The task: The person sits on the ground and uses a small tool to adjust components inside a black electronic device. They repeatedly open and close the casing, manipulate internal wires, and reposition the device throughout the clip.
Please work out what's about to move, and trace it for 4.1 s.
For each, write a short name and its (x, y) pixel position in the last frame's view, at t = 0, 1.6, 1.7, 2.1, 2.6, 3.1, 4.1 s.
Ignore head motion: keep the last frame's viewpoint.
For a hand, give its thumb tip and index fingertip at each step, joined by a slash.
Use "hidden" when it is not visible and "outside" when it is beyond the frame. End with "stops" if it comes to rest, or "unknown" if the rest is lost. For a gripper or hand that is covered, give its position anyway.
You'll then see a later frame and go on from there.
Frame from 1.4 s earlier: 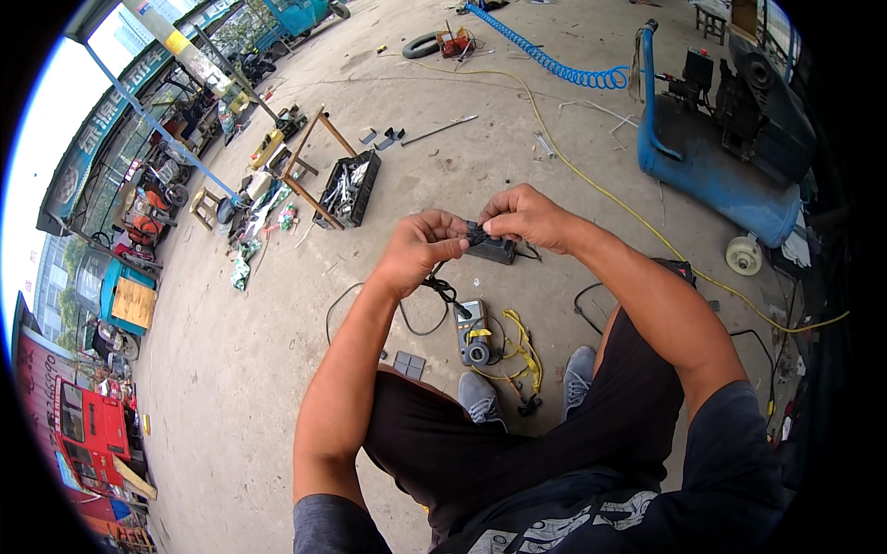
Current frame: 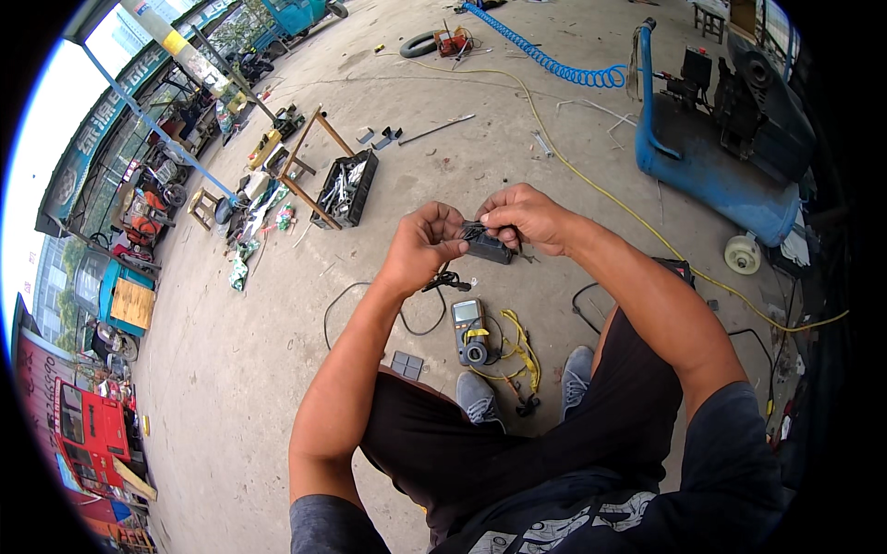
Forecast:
black power cord with plug: (467, 231) (462, 235) (461, 235) (453, 235) (443, 231) (433, 219) (425, 218)
left hand: (465, 247)/(461, 224) (463, 246)/(455, 244) (461, 247)/(452, 245) (458, 242)/(450, 240) (443, 240)/(433, 245) (432, 226)/(425, 232) (429, 224)/(419, 238)
right hand: (485, 220)/(479, 223) (473, 242)/(468, 227) (472, 241)/(466, 227) (462, 237)/(457, 226) (455, 202)/(453, 211) (484, 360)/(483, 356) (488, 381)/(490, 380)

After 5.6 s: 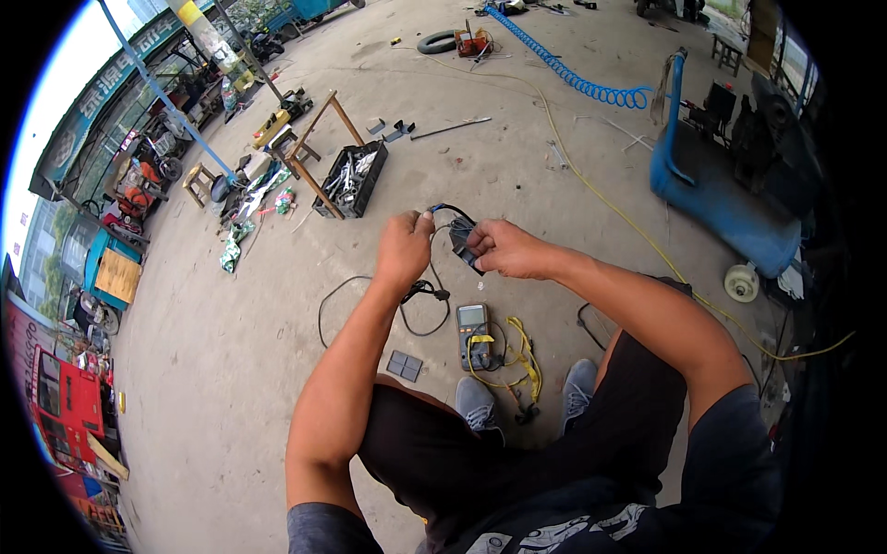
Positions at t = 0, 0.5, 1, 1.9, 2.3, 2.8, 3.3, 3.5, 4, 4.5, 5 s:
black power cord with plug: (434, 209) (453, 206) (464, 201) (477, 212) (485, 216) (482, 216) (479, 218) (484, 218) (488, 214) (485, 215) (480, 214)
black electrical tape roll: (470, 258) (480, 232) (476, 241) (483, 257) (488, 260) (481, 264) (486, 263) (486, 261) (484, 259) (483, 260) (493, 261)
left hand: (426, 215)/(425, 236) (445, 209)/(459, 221) (455, 206)/(469, 219) (470, 216)/(468, 236) (481, 220)/(475, 239) (478, 220)/(484, 238) (483, 222)/(487, 240) (483, 220)/(490, 238) (477, 216)/(488, 235) (476, 217)/(486, 234) (471, 217)/(476, 235)
right hand: (478, 267)/(471, 250) (497, 256)/(494, 229) (489, 268)/(488, 252) (503, 254)/(507, 248) (501, 252)/(511, 242) (495, 252)/(493, 237) (496, 237)/(510, 237) (497, 227)/(506, 232) (498, 223)/(493, 244) (494, 231)/(487, 237) (500, 224)/(492, 230)

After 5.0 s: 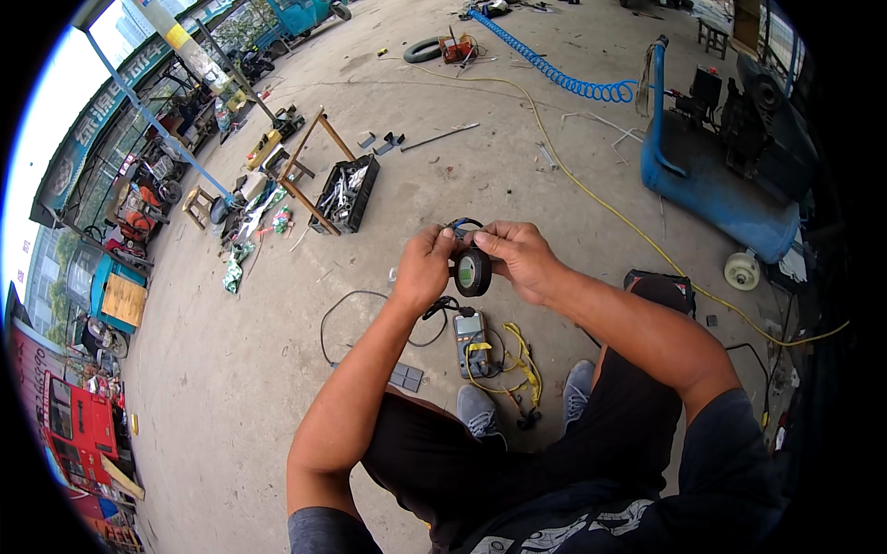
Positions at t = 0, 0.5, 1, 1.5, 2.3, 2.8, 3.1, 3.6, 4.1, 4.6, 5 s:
black power cord with plug: (459, 226) (464, 231) (464, 229) (465, 237) (454, 234) (441, 229) (449, 230) (460, 235) (461, 243) (465, 250) (465, 251)
black electrical tape roll: (471, 273) (474, 282) (471, 281) (474, 283) (468, 279) (477, 288) (486, 287) (496, 280) stops
left hand: (450, 229)/(457, 247) (462, 237)/(463, 253) (460, 237)/(459, 251) (464, 241)/(466, 258) (445, 238)/(443, 253) (435, 232)/(439, 249) (442, 234)/(442, 252) (453, 235)/(455, 254) (452, 242)/(457, 237) (457, 251)/(461, 240) (456, 247)/(452, 246)
right hand: (478, 235)/(471, 241) (472, 245)/(471, 253) (472, 244)/(470, 252) (470, 248)/(470, 256) (463, 249)/(463, 263) (470, 268)/(462, 266) (465, 260)/(464, 270) (474, 255)/(470, 260) (473, 258)/(470, 264) (472, 253)/(467, 260) (472, 252)/(465, 257)

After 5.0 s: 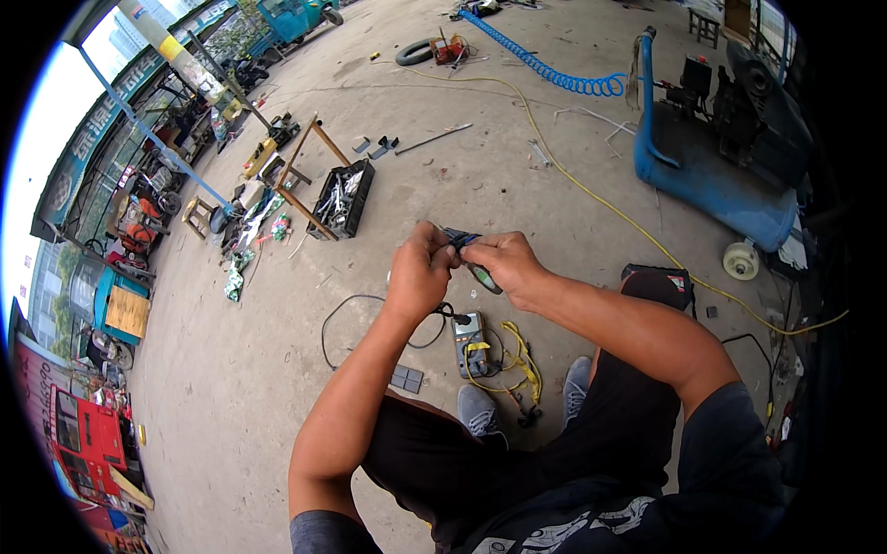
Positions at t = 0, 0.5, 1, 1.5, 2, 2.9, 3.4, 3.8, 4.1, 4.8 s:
black power cord with plug: (456, 252) (458, 252) (454, 256) (452, 258) (448, 251) (462, 256) (468, 259) (468, 254) (475, 256) (466, 250)
black electrical tape roll: (484, 277) (485, 278) (480, 279) (479, 281) (477, 272) (470, 220) (475, 213) (474, 217) (476, 234) (480, 273)
left hand: (448, 248)/(444, 248) (451, 247)/(448, 249) (453, 251)/(446, 254) (451, 254)/(452, 250) (445, 250)/(445, 251) (459, 261)/(459, 264) (464, 269)/(463, 265) (464, 262)/(463, 253) (465, 263)/(472, 247) (460, 257)/(458, 249)
right hand: (463, 253)/(457, 259) (465, 254)/(458, 259) (462, 255)/(458, 262) (463, 258)/(456, 263) (460, 242)/(456, 259) (467, 243)/(485, 231) (466, 235)/(491, 224) (466, 238)/(489, 240) (470, 241)/(492, 255) (477, 229)/(492, 245)

